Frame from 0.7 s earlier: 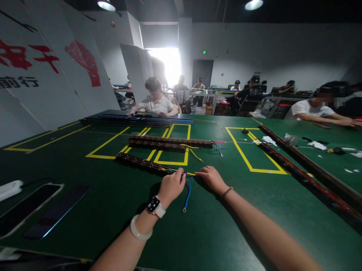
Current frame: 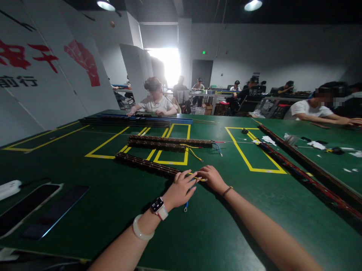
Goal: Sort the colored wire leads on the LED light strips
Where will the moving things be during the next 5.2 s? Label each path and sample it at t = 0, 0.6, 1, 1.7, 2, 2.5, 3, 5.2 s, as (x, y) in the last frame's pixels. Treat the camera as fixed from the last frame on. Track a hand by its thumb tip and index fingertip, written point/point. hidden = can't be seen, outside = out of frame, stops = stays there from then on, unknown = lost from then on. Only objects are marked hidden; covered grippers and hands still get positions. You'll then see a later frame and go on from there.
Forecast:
blue wire lead with ring terminal: (187, 204) (187, 204) (191, 201) (194, 202) (193, 202) (187, 202) (188, 202) (190, 200)
yellow wire lead with red tip: (196, 176) (192, 175) (191, 176) (187, 178) (186, 178) (192, 174) (189, 174) (207, 176)
green and yellow wire lead with ring terminal: (198, 179) (199, 191) (199, 195) (195, 197) (192, 198) (188, 200) (191, 197) (170, 170)
left hand: (194, 188)/(200, 179) (194, 188)/(193, 190) (192, 186)/(192, 191) (192, 180)/(196, 186) (193, 180)/(194, 189) (193, 181)/(194, 191) (192, 181)/(195, 188) (197, 186)/(197, 188)
right hand: (199, 176)/(196, 174) (198, 178)/(196, 176) (195, 188)/(195, 182) (196, 186)/(192, 185) (197, 188)/(192, 186) (198, 174)/(200, 175) (196, 181)/(193, 177) (176, 171)/(175, 165)

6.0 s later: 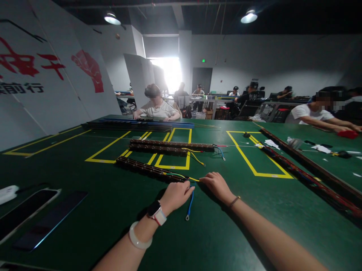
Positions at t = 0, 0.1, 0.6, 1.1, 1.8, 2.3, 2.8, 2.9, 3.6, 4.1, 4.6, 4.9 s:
blue wire lead with ring terminal: (191, 201) (191, 201) (191, 201) (191, 201) (195, 201) (195, 211) (190, 210) (190, 210) (192, 211) (195, 207) stops
yellow wire lead with red tip: (195, 179) (194, 179) (195, 180) (198, 180) (193, 180) (189, 183) (196, 179) (196, 179) (211, 182) stops
green and yellow wire lead with ring terminal: (178, 175) (175, 174) (180, 164) (204, 196) hidden hidden (191, 205) (190, 205) (197, 208) (178, 172) (170, 179) (172, 173)
red wire lead: hidden hidden hidden hidden (185, 181) (180, 185) hidden hidden hidden hidden hidden (191, 202)
left hand: (193, 187)/(188, 192) (188, 181)/(186, 183) (188, 180)/(192, 171) (194, 190)/(198, 190) (196, 189)/(196, 197) (197, 188)/(196, 194) (196, 187)/(197, 195) (196, 188)/(197, 196) (195, 186)/(196, 192) (196, 193)/(198, 191) (197, 194)/(200, 195) (197, 194)/(199, 197)
right hand: (203, 182)/(200, 181) (203, 182)/(200, 181) (203, 181)/(199, 181) (203, 181)/(200, 181) (201, 186)/(198, 187) (199, 197)/(194, 196) (204, 179)/(206, 181) (204, 178)/(205, 180) (199, 198)/(193, 198) (184, 176)/(183, 176) (176, 179)/(175, 177) (177, 176)/(179, 178)

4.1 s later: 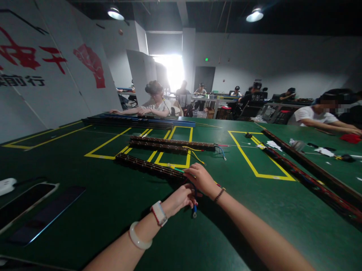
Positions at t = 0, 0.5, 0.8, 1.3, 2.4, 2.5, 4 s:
blue wire lead with ring terminal: (195, 206) (195, 208) (195, 208) (192, 205) (192, 199) (192, 199) (194, 204)
yellow wire lead with red tip: (213, 181) (213, 181) (213, 181) (213, 181) (196, 178) (196, 178) (193, 179)
green and yellow wire lead with ring terminal: (178, 170) (170, 177) (171, 172) (176, 173) (172, 172) hidden hidden
red wire lead: hidden hidden (191, 201) (189, 210) hidden hidden (184, 182)
left hand: (196, 192)/(198, 190) (197, 194)/(200, 194) (196, 193)/(199, 196) (198, 189)/(197, 191) (184, 178)/(184, 172) (185, 178)/(185, 171) (197, 191)/(198, 195)
right hand: (184, 175)/(183, 175) (175, 177)/(175, 176) (177, 174)/(179, 177) (186, 173)/(185, 167) (204, 181)/(199, 179) (204, 181)/(199, 179) (201, 186)/(198, 187)

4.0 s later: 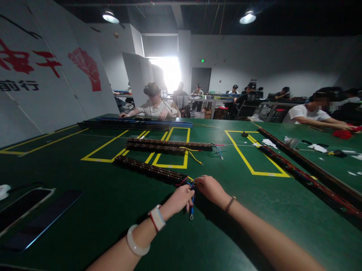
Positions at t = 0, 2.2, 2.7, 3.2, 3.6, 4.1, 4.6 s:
blue wire lead with ring terminal: (192, 203) (192, 208) (194, 205) (194, 209) (194, 197) (182, 203) hidden
green and yellow wire lead with ring terminal: hidden (194, 205) (174, 171) (166, 172) (177, 174) stops
left hand: (195, 191)/(196, 194) (193, 184)/(193, 188) (194, 191)/(195, 188) (195, 193)/(197, 194) (196, 190)/(195, 190) (195, 188)/(192, 195) (191, 194)/(187, 198)
right hand: (199, 185)/(196, 186) (195, 195)/(190, 194) (181, 175)/(179, 174) (172, 178)/(171, 176) (197, 179)/(196, 174) (201, 181)/(201, 182) (202, 179)/(202, 180)

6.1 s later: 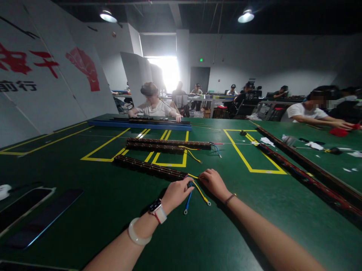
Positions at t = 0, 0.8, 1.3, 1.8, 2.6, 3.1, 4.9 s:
blue wire lead with ring terminal: (188, 200) (193, 199) (190, 184) (196, 204) (191, 207) stops
yellow wire lead with red tip: (193, 176) (192, 177) (187, 179) (187, 180) (193, 176) (192, 178) (212, 183)
green and yellow wire lead with ring terminal: (200, 192) (192, 182) hidden hidden (189, 201) (192, 200) (172, 173)
left hand: (193, 188)/(194, 183) (193, 187)/(192, 194) (195, 185)/(200, 189) (193, 184)/(195, 190) (194, 185)/(195, 193) (195, 186)/(199, 191) (198, 192)/(199, 192)
right hand: (201, 179)/(200, 179) (197, 182)/(197, 183) (197, 189)/(192, 187) (198, 190)/(189, 188) (202, 175)/(202, 177) (198, 180)/(196, 175) (177, 176)/(176, 169)

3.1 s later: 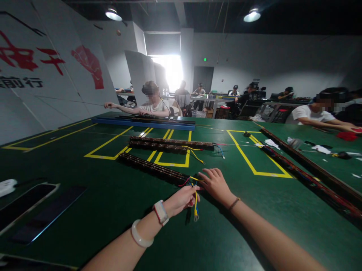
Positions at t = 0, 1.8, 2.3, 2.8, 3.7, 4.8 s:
blue wire lead with ring terminal: (196, 210) (197, 208) (194, 201) (192, 187) (192, 207) (192, 207)
yellow wire lead with red tip: (195, 178) (215, 185) (196, 179) stops
green and yellow wire lead with ring terminal: (196, 202) (176, 174) (176, 174) (176, 174) (175, 173) (207, 197)
left hand: (198, 188)/(202, 192) (201, 193)/(202, 194) (201, 190)/(200, 193) (194, 190)/(190, 197) (184, 177)/(185, 175) (198, 192)/(197, 194)
right hand: (201, 181)/(199, 176) (180, 176)/(179, 169) (205, 181)/(203, 182) stops

